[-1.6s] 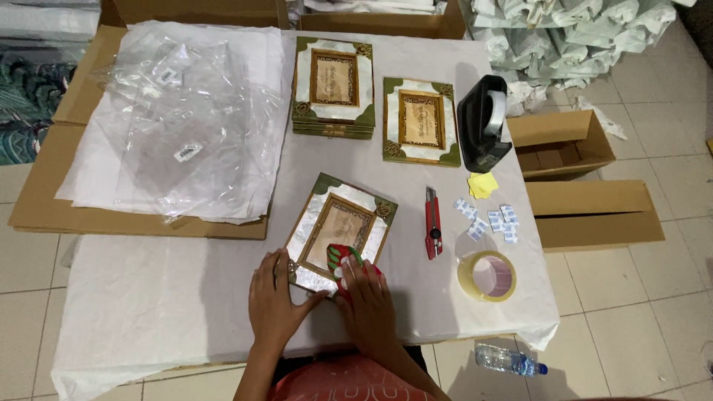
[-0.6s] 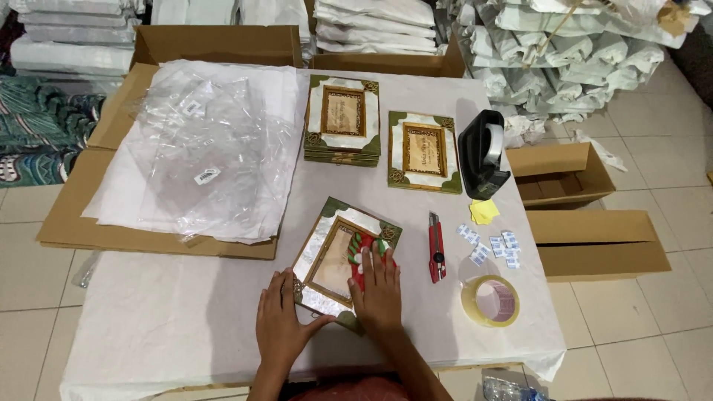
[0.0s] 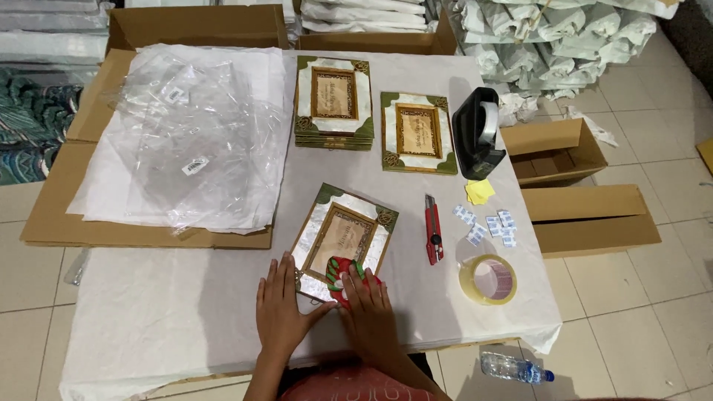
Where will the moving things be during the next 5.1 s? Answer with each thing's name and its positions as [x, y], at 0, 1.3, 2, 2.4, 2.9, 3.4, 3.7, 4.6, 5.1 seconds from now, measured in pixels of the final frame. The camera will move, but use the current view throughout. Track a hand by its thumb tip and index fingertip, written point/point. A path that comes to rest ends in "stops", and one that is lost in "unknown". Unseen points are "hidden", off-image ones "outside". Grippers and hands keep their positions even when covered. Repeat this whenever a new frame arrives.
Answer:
red and green cloth: [349, 278] [368, 229] [350, 284] [354, 263] [370, 223] [367, 226] [360, 250] [376, 219] [363, 252]
right hand: [338, 305]/[344, 275] [358, 249]/[365, 222] [340, 308]/[347, 275] [351, 288]/[355, 258] [357, 239]/[370, 210] [358, 241]/[365, 213] [349, 270]/[358, 238] [371, 240]/[375, 214] [351, 282]/[362, 247]

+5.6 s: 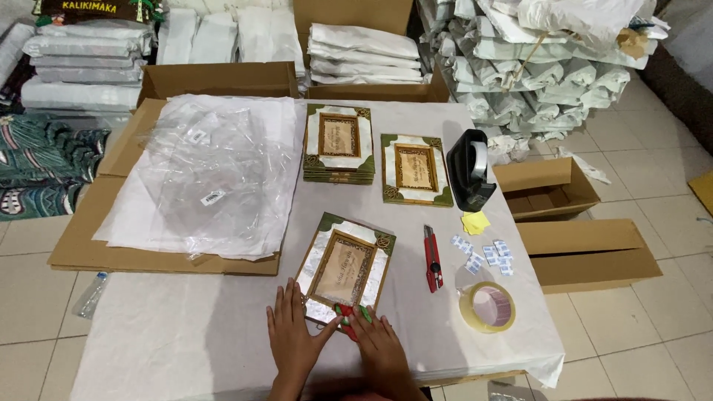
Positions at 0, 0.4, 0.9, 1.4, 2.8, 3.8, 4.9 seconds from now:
green and white picture frame: [342, 273] [340, 275] [348, 281] [349, 291] [348, 298] stops
red and green cloth: [354, 319] [374, 239] [392, 275] [331, 328] [394, 299] [388, 269] [386, 251]
left hand: [340, 319]/[295, 283] [336, 317]/[289, 287] [326, 315]/[294, 286] [302, 318]/[299, 287] [349, 344]/[295, 291] stops
right hand: [361, 342]/[352, 316] [372, 261]/[370, 238] [370, 304]/[384, 274] [337, 343]/[320, 326] [382, 334]/[389, 300] [369, 302]/[382, 268] [365, 277]/[380, 248]

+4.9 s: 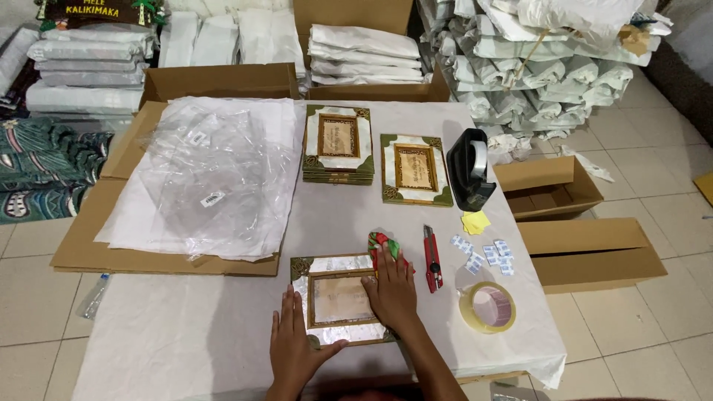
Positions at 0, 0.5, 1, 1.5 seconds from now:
red and green cloth: [385, 252] [353, 250] [316, 255] [367, 255]
right hand: [365, 278]/[380, 249] [328, 280]/[341, 248] [298, 287]/[307, 254] [347, 277]/[358, 249]

